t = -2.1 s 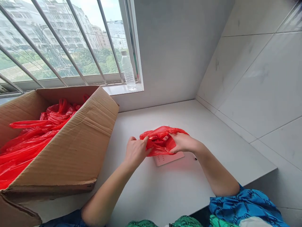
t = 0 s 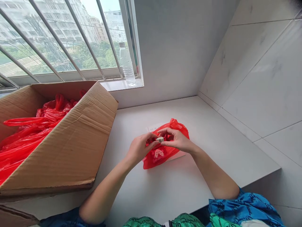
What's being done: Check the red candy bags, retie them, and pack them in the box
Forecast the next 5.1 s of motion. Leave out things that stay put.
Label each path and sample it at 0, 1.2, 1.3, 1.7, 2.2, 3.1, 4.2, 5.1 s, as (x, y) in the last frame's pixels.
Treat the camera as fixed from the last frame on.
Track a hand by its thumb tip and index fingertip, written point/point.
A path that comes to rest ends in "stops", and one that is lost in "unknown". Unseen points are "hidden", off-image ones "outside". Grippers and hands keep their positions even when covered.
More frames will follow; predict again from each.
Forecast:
pink and white candy packet: (159, 154) (159, 154) (159, 154) (159, 154) (159, 154) (159, 154) (157, 134) (163, 140)
left hand: (158, 141)/(157, 140) (155, 142)/(153, 139) (154, 141)/(153, 139) (156, 137)/(158, 134) (156, 148)/(155, 140) (156, 138)/(157, 135) unknown
right hand: (162, 143)/(158, 135) (167, 136)/(164, 129) (165, 138)/(162, 132) (162, 134)/(160, 131) (167, 133)/(163, 130) (166, 135)/(164, 135) (163, 135)/(163, 138) (165, 141)/(168, 145)

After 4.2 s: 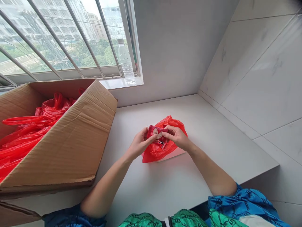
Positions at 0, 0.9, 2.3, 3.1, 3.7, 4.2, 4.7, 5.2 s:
red plastic candy bag: (164, 143) (164, 143) (164, 143) (164, 143) (165, 138) (165, 137) (166, 137) (169, 136)
pink and white candy packet: (157, 132) (163, 138) (165, 145) stops
right hand: (162, 133)/(163, 136) (165, 139)/(168, 142) (161, 136)/(157, 131) (160, 137)/(159, 137) (173, 129)/(168, 129) (175, 140)/(170, 128) (184, 121)/(180, 118) (187, 117)/(189, 120)

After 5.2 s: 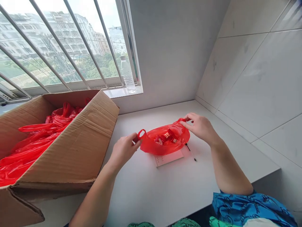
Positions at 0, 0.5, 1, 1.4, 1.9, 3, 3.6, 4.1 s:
red plastic candy bag: (165, 139) (154, 131) (155, 139) (156, 135) (156, 135) (153, 141) (153, 139) (156, 142)
left hand: (140, 141)/(138, 145) (125, 112)/(128, 113) (155, 126)/(157, 129) (152, 124)/(153, 130) (150, 122)/(154, 126) (154, 128)/(156, 124) (134, 122)/(135, 118) (152, 140)/(150, 132)
right hand: (182, 122)/(184, 124) (185, 104)/(185, 99) (158, 118)/(151, 118) (155, 125)/(155, 110) (157, 123)/(157, 108) (156, 130)/(156, 127) (173, 139)/(182, 145) (157, 145)/(157, 126)

